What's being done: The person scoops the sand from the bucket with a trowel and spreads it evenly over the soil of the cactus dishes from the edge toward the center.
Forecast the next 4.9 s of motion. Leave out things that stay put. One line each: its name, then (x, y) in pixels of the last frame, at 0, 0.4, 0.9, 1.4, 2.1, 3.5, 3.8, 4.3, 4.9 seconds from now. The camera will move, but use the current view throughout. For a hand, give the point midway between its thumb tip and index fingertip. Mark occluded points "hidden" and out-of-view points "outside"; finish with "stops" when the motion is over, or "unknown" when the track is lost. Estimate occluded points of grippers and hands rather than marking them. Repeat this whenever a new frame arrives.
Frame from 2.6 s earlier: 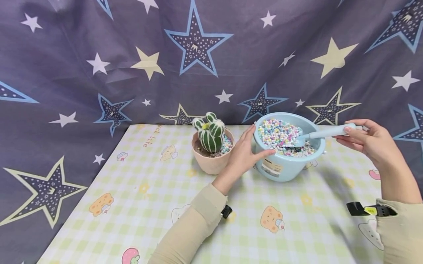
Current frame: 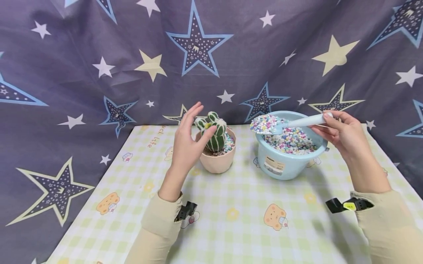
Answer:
light blue trowel: (290, 124) (274, 125) (265, 126) (259, 127) (254, 126) (254, 128) stops
left hand: (204, 115) (192, 121) (190, 129) (196, 139) (200, 143) stops
right hand: (317, 115) (300, 114) (287, 113) (280, 113) (273, 110) (271, 112) (271, 112) (269, 112) (266, 112)

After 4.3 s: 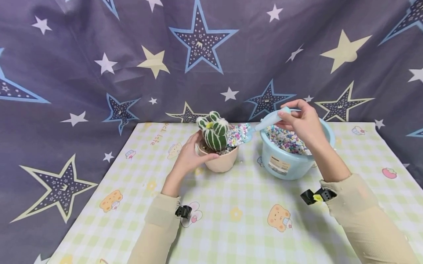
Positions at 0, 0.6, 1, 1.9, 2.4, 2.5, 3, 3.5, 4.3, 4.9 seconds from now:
right hand: (274, 111) (271, 111) (274, 110) (272, 109) (273, 109) (274, 109) (273, 111) (269, 112) stops

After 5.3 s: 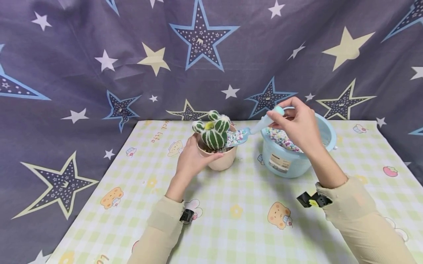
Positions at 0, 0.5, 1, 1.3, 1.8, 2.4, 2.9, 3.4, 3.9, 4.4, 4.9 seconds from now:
right hand: (266, 111) (264, 111) (262, 111) (261, 112) (259, 112) (261, 112) (264, 111) (262, 112) (256, 113) stops

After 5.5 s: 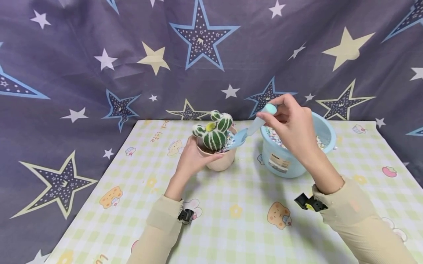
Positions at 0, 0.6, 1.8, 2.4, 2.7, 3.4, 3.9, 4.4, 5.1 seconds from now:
light blue trowel: (251, 129) (252, 128) (280, 122) (296, 120) (306, 119) (325, 119) (331, 123) (338, 125) (343, 128)
left hand: (205, 143) (205, 143) (195, 131) (199, 125) (203, 126) (214, 127) (221, 130) (233, 133) (248, 138)
right hand: (258, 111) (261, 110) (298, 103) (319, 99) (332, 96) (356, 95) (364, 98) (373, 100) (375, 103)

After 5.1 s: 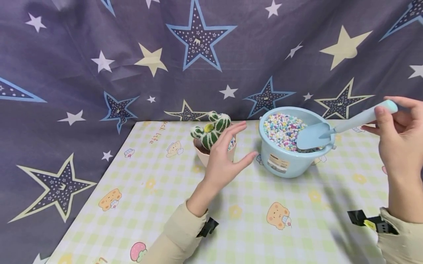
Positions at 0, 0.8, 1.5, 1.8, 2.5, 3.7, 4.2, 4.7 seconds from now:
light blue trowel: (341, 128) (344, 128) (340, 130) (340, 133) (336, 137) (321, 140) (321, 141) (333, 142)
left hand: (246, 139) (261, 139) (262, 136) stops
right hand: (373, 102) (376, 101) (368, 104) (369, 110) (364, 121) (339, 132) (342, 134) (360, 143)

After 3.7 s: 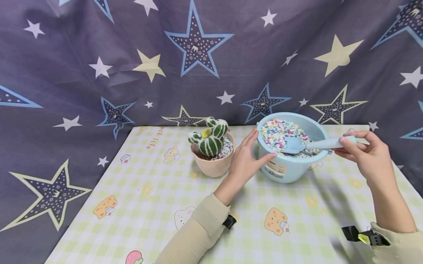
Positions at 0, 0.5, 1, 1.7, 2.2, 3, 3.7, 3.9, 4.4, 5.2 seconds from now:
light blue trowel: (317, 144) (317, 146) (329, 147) (323, 147) (321, 146) (307, 141) (289, 135) (285, 136) (274, 138) (262, 140)
left hand: (260, 141) (260, 141) (260, 141) (260, 141) (258, 142) (249, 137) (201, 122) (188, 123) (178, 133) (196, 148)
right hand: (334, 137) (337, 139) (354, 148) (349, 147) (347, 146) (335, 139) (315, 129) (310, 128) (300, 129) (284, 128)

